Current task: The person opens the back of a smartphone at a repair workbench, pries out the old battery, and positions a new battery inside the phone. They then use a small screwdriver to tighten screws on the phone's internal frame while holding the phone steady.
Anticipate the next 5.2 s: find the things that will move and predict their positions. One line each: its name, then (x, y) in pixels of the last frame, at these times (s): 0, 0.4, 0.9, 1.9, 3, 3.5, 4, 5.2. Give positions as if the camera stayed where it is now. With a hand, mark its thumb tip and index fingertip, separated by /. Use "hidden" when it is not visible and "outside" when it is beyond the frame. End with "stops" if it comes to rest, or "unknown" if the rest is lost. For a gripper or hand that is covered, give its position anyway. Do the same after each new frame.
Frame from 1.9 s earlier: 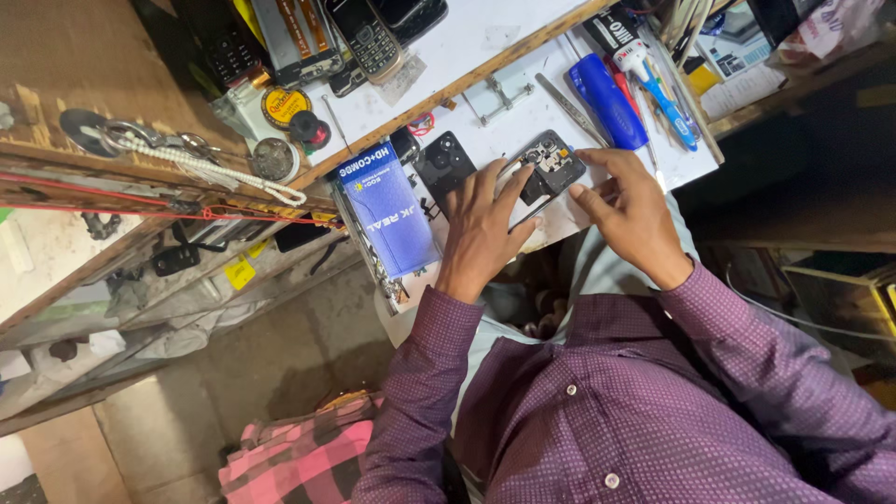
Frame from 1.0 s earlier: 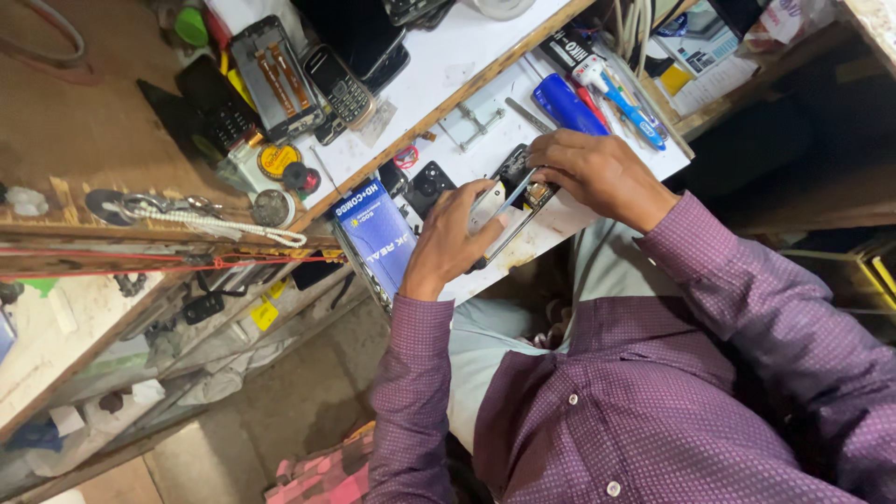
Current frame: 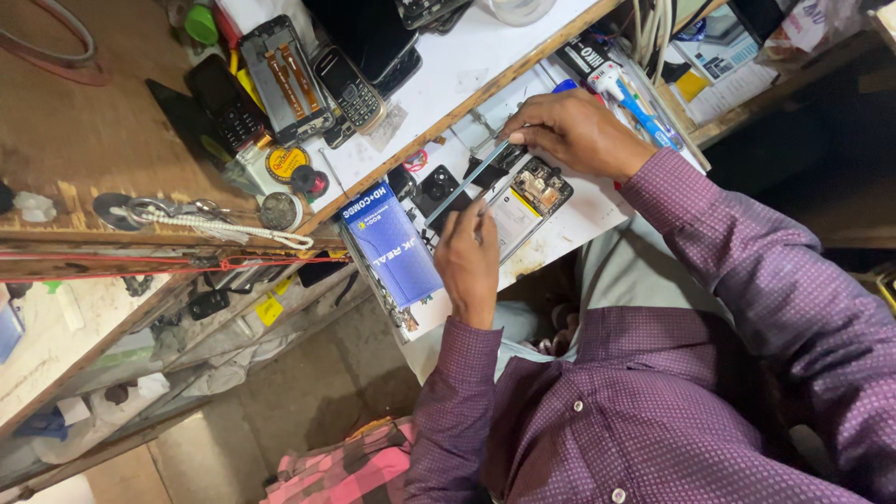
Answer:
blue-grey phone housing frame: (469, 181) (464, 169) (468, 182) (462, 195) (489, 172) (488, 168) (495, 152) (495, 152)
left hand: (487, 213)/(482, 199) (488, 205)/(474, 190) (497, 210)/(487, 180) (495, 201)/(492, 194) (504, 197)/(501, 188) stops
right hand: (514, 142)/(509, 133) (508, 138)/(508, 131) (509, 147)/(507, 138) (504, 149)/(501, 143) (514, 147)/(515, 133) (536, 145)/(538, 134) (557, 204)/(532, 186) (534, 221)/(517, 190)

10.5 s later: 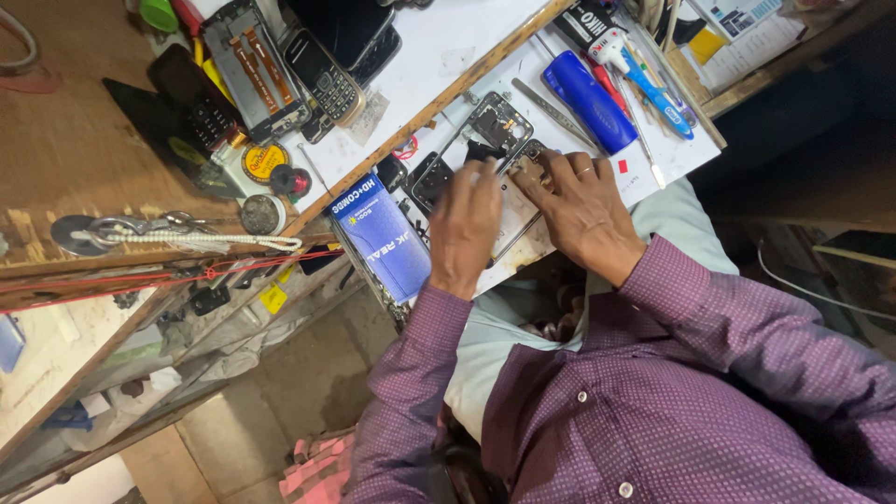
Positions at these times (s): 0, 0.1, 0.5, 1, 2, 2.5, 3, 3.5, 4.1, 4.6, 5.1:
opened smartphone with white battery: (514, 209) (505, 209) (503, 209) (505, 210) (514, 200) (514, 205) (515, 204) (514, 205) (533, 208) stops
blue-grey phone housing frame: (476, 153) (476, 153) (476, 156) (476, 162) (513, 191) (512, 195) (514, 197) (513, 200) (528, 207) stops
left hand: (495, 184)/(490, 161) (467, 167)/(455, 142) (447, 159)/(442, 125) (447, 161)/(449, 135) (528, 238)/(530, 213) (547, 226)/(474, 154) (538, 233)/(477, 161) (531, 239)/(468, 165) (491, 203)/(470, 157) (493, 202)/(477, 164) (499, 201)/(484, 161)
right hand: (552, 204)/(516, 168) (554, 203)/(517, 163) (544, 207)/(528, 174) (550, 209)/(538, 180) (590, 187)/(589, 163) (583, 200)/(582, 178) (580, 200)/(579, 175) (588, 205)/(588, 169) (554, 265)/(542, 262) (549, 259)/(542, 264) (541, 237)/(544, 215)

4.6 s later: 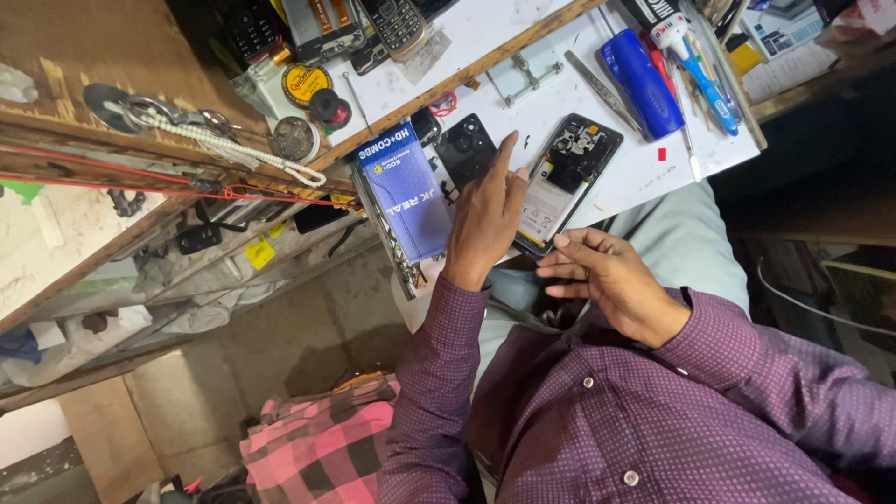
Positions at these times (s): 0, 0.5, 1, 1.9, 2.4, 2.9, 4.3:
opened smartphone with white battery: (561, 188) (564, 186) (592, 177) (579, 183) (577, 184) (582, 185) (592, 189)
blue-grey phone housing frame: (564, 179) (567, 177) (591, 167) (573, 176) (575, 177) (582, 178) (594, 182)
left hand: (521, 175)/(510, 135) (529, 173)/(518, 132) (505, 172)/(551, 149) (498, 167)/(575, 116) (516, 163)/(576, 120) (521, 170)/(583, 120) (532, 182)/(595, 120)
right hand: (565, 241)/(555, 246) (560, 219)/(564, 198) (611, 214)/(592, 178) (627, 197)/(643, 144) (584, 249)/(582, 145) (589, 247)/(568, 162) (615, 249)/(583, 183)

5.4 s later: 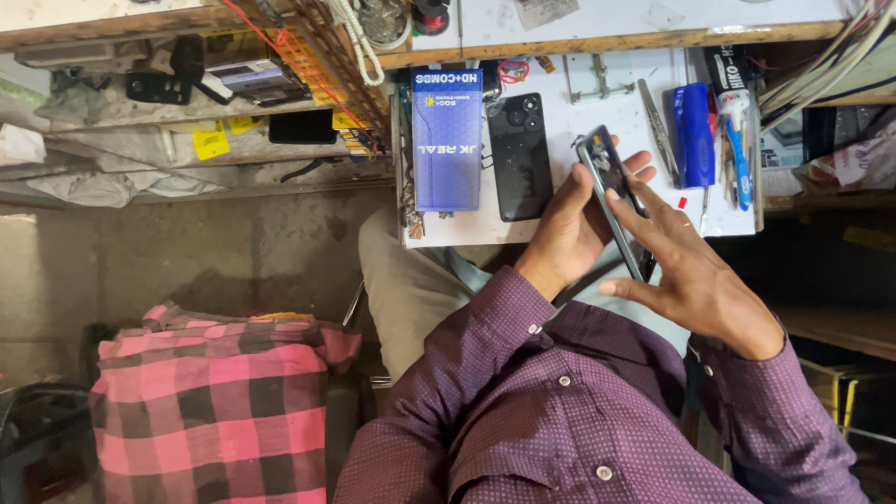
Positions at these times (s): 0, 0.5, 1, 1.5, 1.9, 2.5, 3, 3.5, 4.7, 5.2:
opened smartphone with white battery: (615, 209) (604, 202) (598, 207) (591, 206) (588, 211) (603, 238) (602, 251) (605, 261) (635, 241) (640, 238)
blue-grey phone housing frame: (622, 203) (607, 196) (596, 202) (587, 202) (585, 206) (601, 232) (602, 245) (605, 255) (636, 235) (641, 233)
left hand: (573, 169)/(617, 141) (554, 158)/(606, 139) (584, 163)/(605, 151) (566, 158)/(586, 145) (566, 163)/(577, 144) (599, 194)/(606, 178) (606, 205)/(608, 193) (619, 218)/(607, 213) (600, 207)/(603, 211) (601, 216)/(605, 223)
right hand: (606, 292)/(612, 195) (611, 263)/(603, 199) (639, 259)/(573, 225) (674, 242)/(654, 240) (663, 252)/(649, 251) (650, 229)/(638, 223) (641, 219)/(628, 210) (641, 194)/(632, 198) (653, 196)/(663, 156) (654, 191)/(666, 151)

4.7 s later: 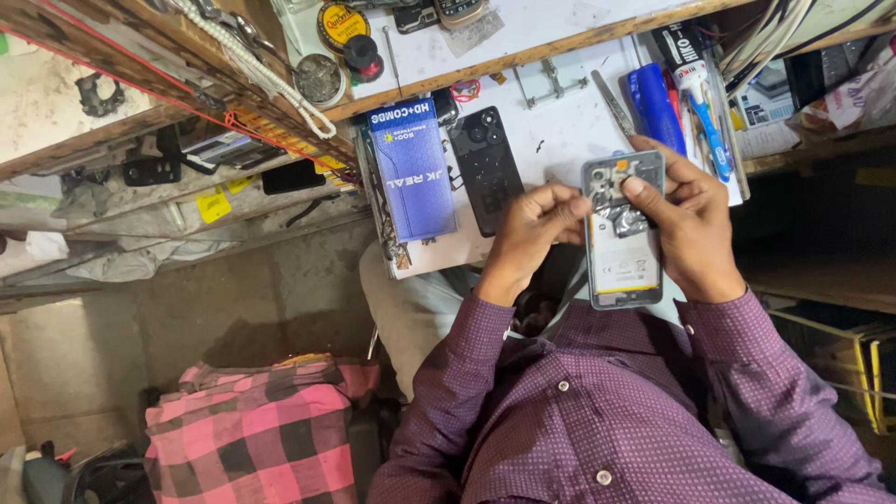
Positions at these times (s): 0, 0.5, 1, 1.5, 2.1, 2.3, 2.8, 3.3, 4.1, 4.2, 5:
opened smartphone with white battery: (623, 231) (627, 227) (634, 218) (642, 210) (656, 170) (605, 160) (613, 208) (615, 206) (588, 180) (587, 185) (617, 210)
blue-grey phone housing frame: (623, 225) (627, 222) (634, 212) (643, 204) (660, 166) (610, 159) (613, 209) (615, 207) (588, 181) (587, 187) (619, 223)
left hand: (582, 203)/(588, 206) (585, 212)/(592, 217) (596, 224)/(602, 230) (602, 239)/(604, 244) (582, 221)/(589, 206) (531, 180)/(536, 165) (559, 219)/(563, 199) (557, 224)/(559, 215) (565, 191)/(571, 169) (571, 192)/(576, 172) (609, 234)/(613, 209)
right hand: (628, 185)/(634, 142) (630, 179)/(636, 136) (643, 168)/(652, 126) (654, 157)/(662, 115) (702, 131)/(723, 113) (659, 144)/(686, 135) (636, 220)/(655, 183) (578, 225)/(576, 210) (608, 177)/(611, 162) (603, 185)/(605, 169) (638, 222)/(643, 206)

